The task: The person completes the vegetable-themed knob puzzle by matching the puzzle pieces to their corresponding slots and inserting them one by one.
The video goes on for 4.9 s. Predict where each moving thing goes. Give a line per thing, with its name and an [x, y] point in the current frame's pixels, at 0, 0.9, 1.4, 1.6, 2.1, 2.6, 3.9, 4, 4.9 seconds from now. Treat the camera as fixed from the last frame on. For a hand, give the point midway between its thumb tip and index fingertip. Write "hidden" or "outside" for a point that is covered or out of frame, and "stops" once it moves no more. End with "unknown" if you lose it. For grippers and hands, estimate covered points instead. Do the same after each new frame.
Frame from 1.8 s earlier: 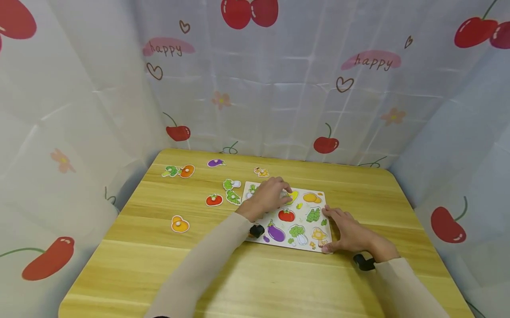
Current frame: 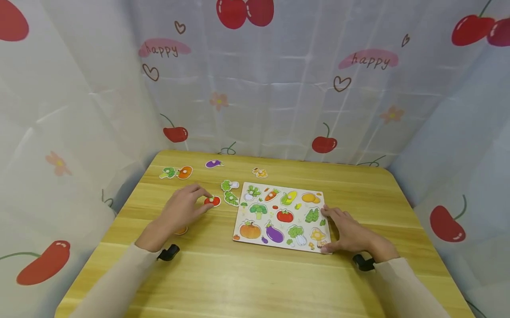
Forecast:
yellow-orange potato puzzle piece: [182, 231] [182, 231] [180, 225] [182, 223] [183, 218] [186, 212] [214, 190] [219, 189] [264, 188]
left hand: [214, 202] [185, 224] [185, 224] [189, 221] [187, 219] [189, 213] [216, 192] [221, 191] [265, 189]

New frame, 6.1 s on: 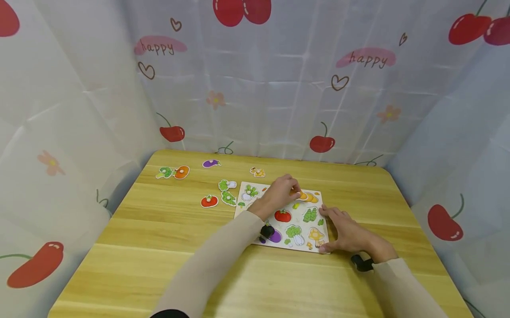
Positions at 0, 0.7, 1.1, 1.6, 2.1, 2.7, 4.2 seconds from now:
left hand: [302, 194] [309, 195] [311, 196] [312, 197] [312, 197] [312, 198] [266, 183]

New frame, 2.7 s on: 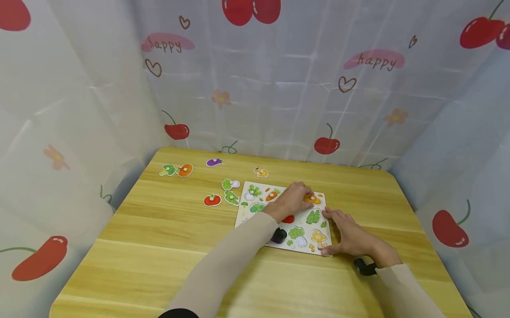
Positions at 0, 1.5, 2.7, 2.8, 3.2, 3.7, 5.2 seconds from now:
green broccoli puzzle piece: [168, 170] [168, 170] [168, 170] [168, 170] [168, 170] [170, 174] [185, 178]
left hand: [315, 200] [270, 184] [196, 173] [188, 173] [174, 177] [172, 177] [182, 178]

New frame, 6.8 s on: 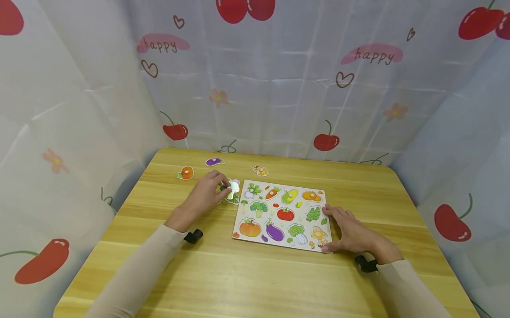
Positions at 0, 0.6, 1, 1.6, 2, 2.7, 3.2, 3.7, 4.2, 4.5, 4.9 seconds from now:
green broccoli puzzle piece: [233, 189] [245, 197] [254, 202] [260, 208] stops
left hand: [232, 189] [245, 196] [254, 201] [260, 207] [261, 207] [261, 207] [260, 206] [244, 200] [222, 198] [215, 199] [215, 199]

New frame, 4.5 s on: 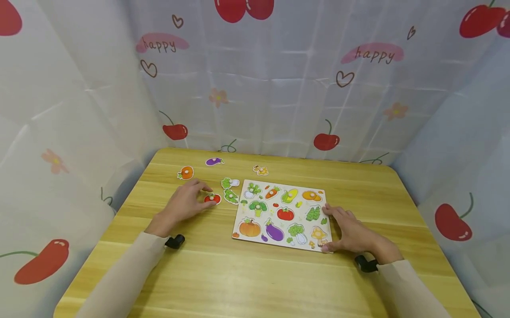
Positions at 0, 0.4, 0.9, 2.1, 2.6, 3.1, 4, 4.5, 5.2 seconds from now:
red tomato puzzle piece: [213, 199] [213, 199] [213, 199] [220, 194] [235, 194] [252, 196] [272, 204] [281, 211] [285, 213]
left hand: [215, 199] [215, 199] [214, 199] [221, 194] [236, 194] [254, 195] [275, 204] [283, 209] [288, 212]

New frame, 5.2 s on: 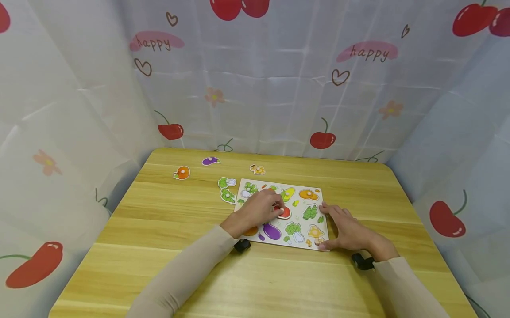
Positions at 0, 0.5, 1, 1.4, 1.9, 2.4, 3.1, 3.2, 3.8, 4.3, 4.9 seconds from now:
left hand: [285, 211] [286, 211] [286, 212] [285, 212] [285, 212] [285, 213] [285, 212] [285, 212] [284, 213] [276, 210] [254, 202]

